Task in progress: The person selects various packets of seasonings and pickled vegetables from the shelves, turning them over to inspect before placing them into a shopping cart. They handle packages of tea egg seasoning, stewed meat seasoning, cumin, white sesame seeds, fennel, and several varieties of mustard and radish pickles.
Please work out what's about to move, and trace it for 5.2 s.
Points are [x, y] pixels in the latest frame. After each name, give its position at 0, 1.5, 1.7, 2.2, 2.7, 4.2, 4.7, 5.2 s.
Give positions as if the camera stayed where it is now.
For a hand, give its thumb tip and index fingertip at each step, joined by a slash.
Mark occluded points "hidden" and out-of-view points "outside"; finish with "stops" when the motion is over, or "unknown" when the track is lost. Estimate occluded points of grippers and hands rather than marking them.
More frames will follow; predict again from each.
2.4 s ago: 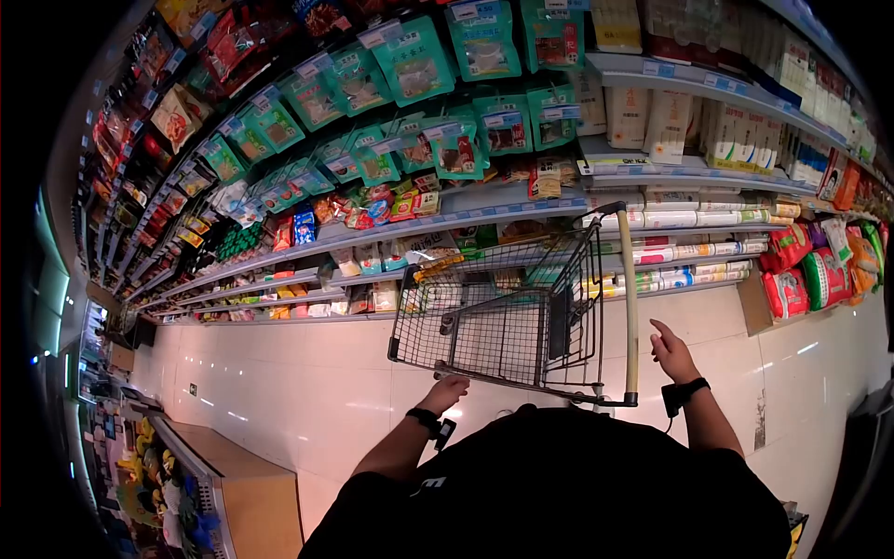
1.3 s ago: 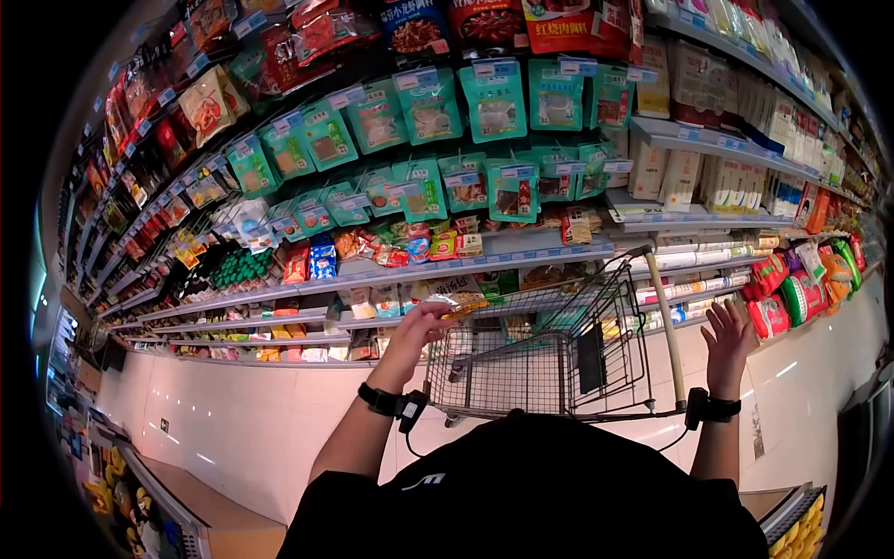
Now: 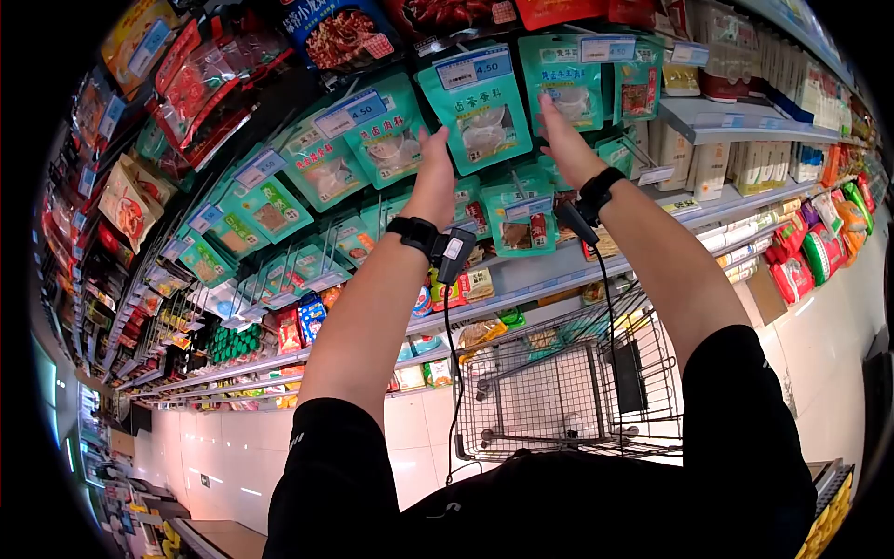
teal tea egg seasoning packet: [478, 115] [486, 228] [495, 319] [528, 369] [530, 398] [501, 389] stops
teal tea egg seasoning packet: hidden [460, 137] [460, 137] [460, 137] [460, 137] [460, 137] [472, 111] [474, 145]
left hand: [444, 124]/[422, 129] [462, 274]/[461, 249] [481, 352]/[487, 333] [501, 388]/[505, 384] [450, 418]/[448, 414] [395, 353]/[410, 350] [462, 127]/[438, 118] [462, 160]/[435, 142]
right hand: [547, 93]/[541, 93] [533, 261]/[542, 238] [530, 352]/[536, 334] [548, 383]/[544, 375] [545, 402]/[541, 398] [571, 204]/[555, 198] [518, 103]/[522, 100] [530, 140]/[527, 153]

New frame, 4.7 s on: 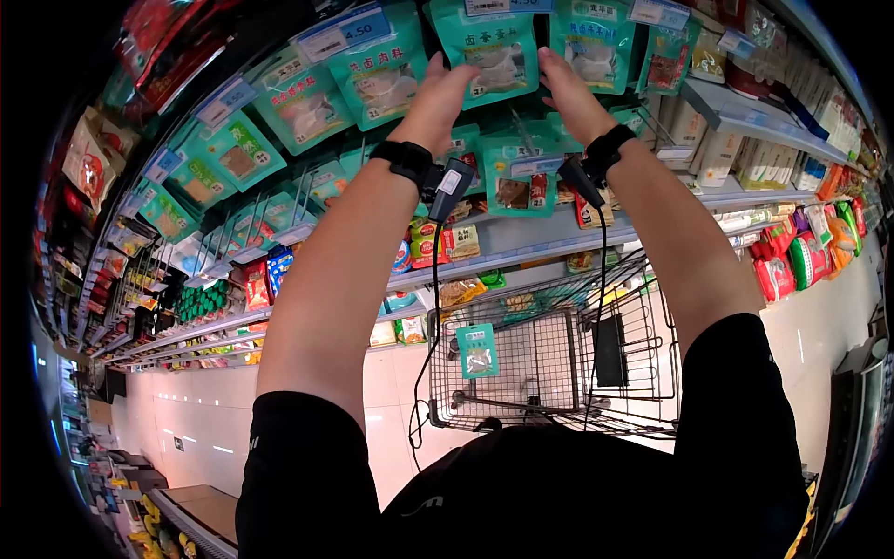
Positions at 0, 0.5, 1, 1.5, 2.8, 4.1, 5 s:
teal tea egg seasoning packet: [489, 50] [501, 81] [461, 250] [458, 333] [474, 352] stops
left hand: [476, 66]/[444, 55] [477, 102]/[444, 78] [428, 288]/[433, 257] [434, 359]/[439, 338] [465, 361]/[449, 357] [271, 183]/[284, 157] [364, 107]/[340, 95]
right hand: [543, 50]/[543, 49] [561, 90]/[552, 105] [537, 288]/[522, 292] [499, 356]/[495, 348] [482, 356]/[491, 343] [537, 96]/[523, 64] [410, 85]/[437, 68]

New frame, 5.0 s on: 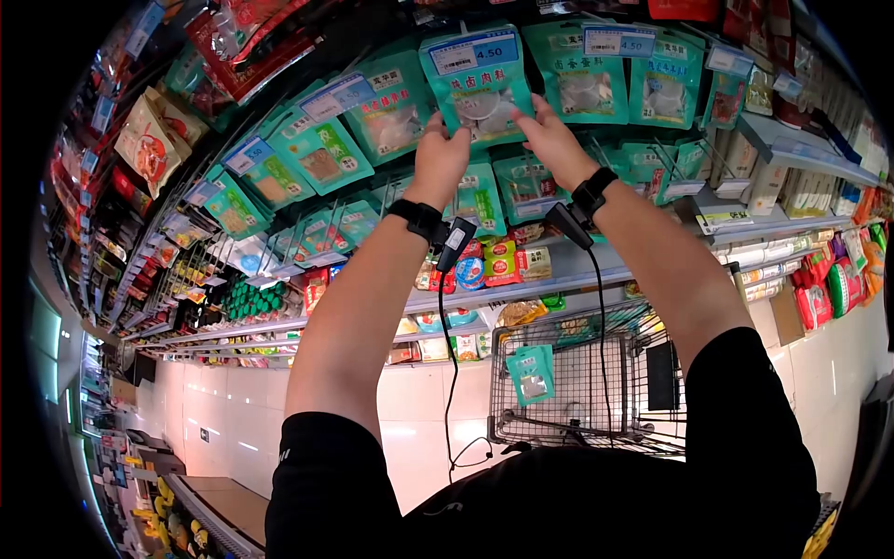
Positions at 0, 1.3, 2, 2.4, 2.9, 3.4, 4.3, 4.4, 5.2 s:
teal stewed meat seasoning packet: [478, 92] [506, 362] [535, 409] stops
teal stewed meat seasoning packet: hidden hidden hidden hidden hidden hidden [426, 137] [426, 137] [483, 89]
left hand: [466, 125]/[437, 110] [489, 381]/[497, 375] [532, 408]/[525, 398] [529, 410]/[522, 412] [530, 421]/[524, 423] [520, 390]/[522, 395] [416, 253]/[431, 227] [383, 191]/[405, 169] [465, 92]/[442, 90]
right hand: [514, 109]/[531, 94] [518, 387]/[515, 368] [536, 408]/[537, 408] [533, 403]/[537, 406] [539, 398]/[537, 396] [558, 365]/[558, 365] [666, 192]/[647, 166] [641, 139]/[618, 111] [521, 70]/[526, 67]

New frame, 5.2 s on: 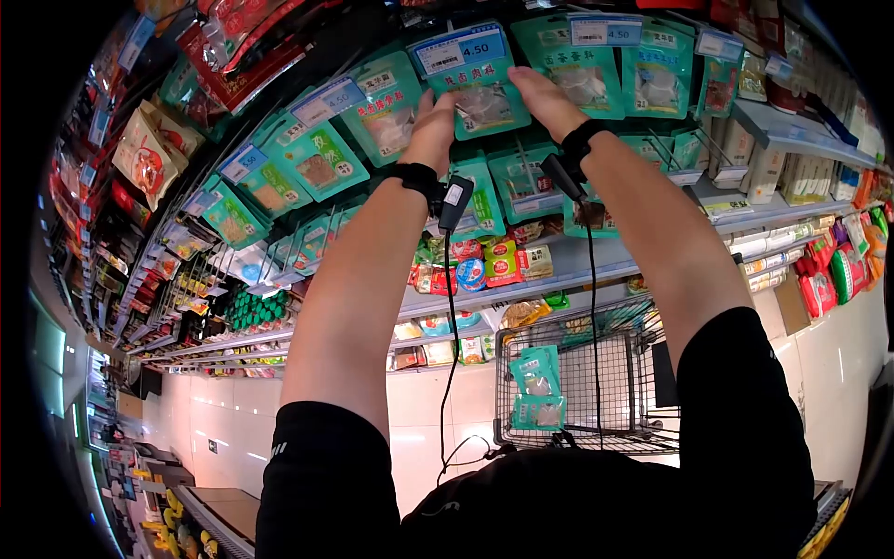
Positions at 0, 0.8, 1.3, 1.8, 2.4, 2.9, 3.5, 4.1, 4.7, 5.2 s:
teal stewed meat seasoning packet: [474, 88] [445, 257] [509, 403] [542, 403] [539, 414] stops
left hand: [456, 91]/[433, 91] [423, 268]/[421, 241] [479, 396]/[486, 389] [518, 392]/[516, 393] [529, 416]/[525, 415] [517, 392]/[521, 394] [359, 378]/[372, 365] [245, 242]/[264, 226] [274, 181]/[289, 172] [292, 177]/[299, 163]
right hand: [511, 66]/[516, 65] [494, 250]/[492, 226] [521, 385]/[526, 379] [560, 381]/[560, 381] [552, 398]/[564, 391] [571, 381]/[576, 378] [528, 343]/[537, 308] [363, 164]/[371, 137] [310, 140]/[346, 124] [307, 153]/[358, 137]

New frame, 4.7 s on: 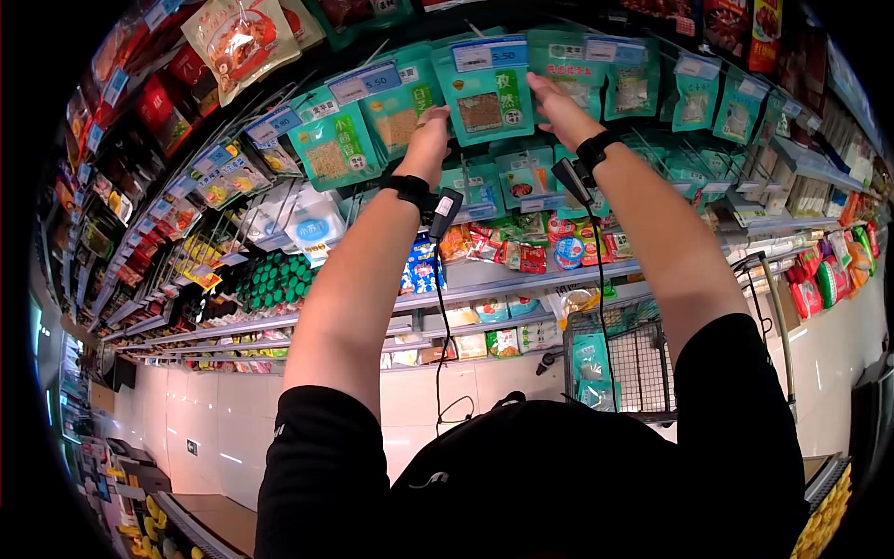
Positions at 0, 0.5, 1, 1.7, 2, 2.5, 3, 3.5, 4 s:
teal cumin packet: [486, 94] [489, 93] [500, 120] [672, 234] [681, 284] [647, 346] [625, 341] stops
left hand: [446, 103]/[441, 104] [465, 106]/[449, 99] [487, 144]/[474, 139] [681, 248]/[665, 230] [682, 283]/[675, 267] [644, 333]/[642, 325] [624, 329]/[623, 324] [632, 338]/[632, 338] [646, 318]/[646, 310]
right hand: [530, 73]/[535, 76] [510, 85]/[535, 92] [532, 134]/[534, 126] [705, 280]/[691, 273] [695, 320]/[686, 318] [649, 357]/[648, 360] [632, 346]/[629, 350] [653, 345]/[649, 342] [699, 298]/[699, 280]

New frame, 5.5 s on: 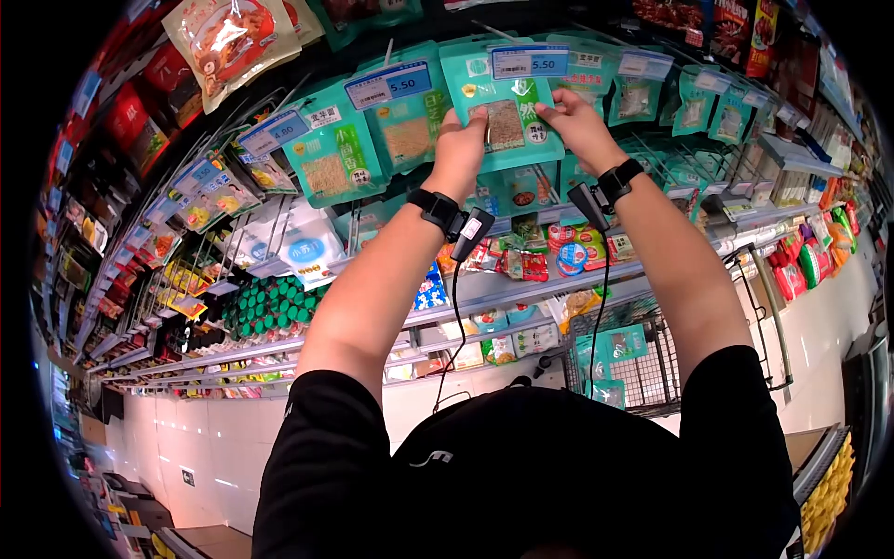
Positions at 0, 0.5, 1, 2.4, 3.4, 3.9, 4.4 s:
teal cumin packet: [503, 106] [599, 169] [711, 233] [634, 339] [635, 347] [635, 347] hidden
left hand: [482, 104]/[482, 105] [590, 185]/[583, 172] [701, 221]/[682, 206] [629, 327]/[630, 320] [618, 302]/[619, 299] [467, 245]/[475, 230] [369, 162]/[375, 144]
right hand: [536, 102]/[538, 103] [643, 183]/[629, 177] [719, 270]/[710, 267] [632, 358]/[632, 358] [702, 296]/[693, 290] [634, 221]/[616, 216] [479, 140]/[473, 133]

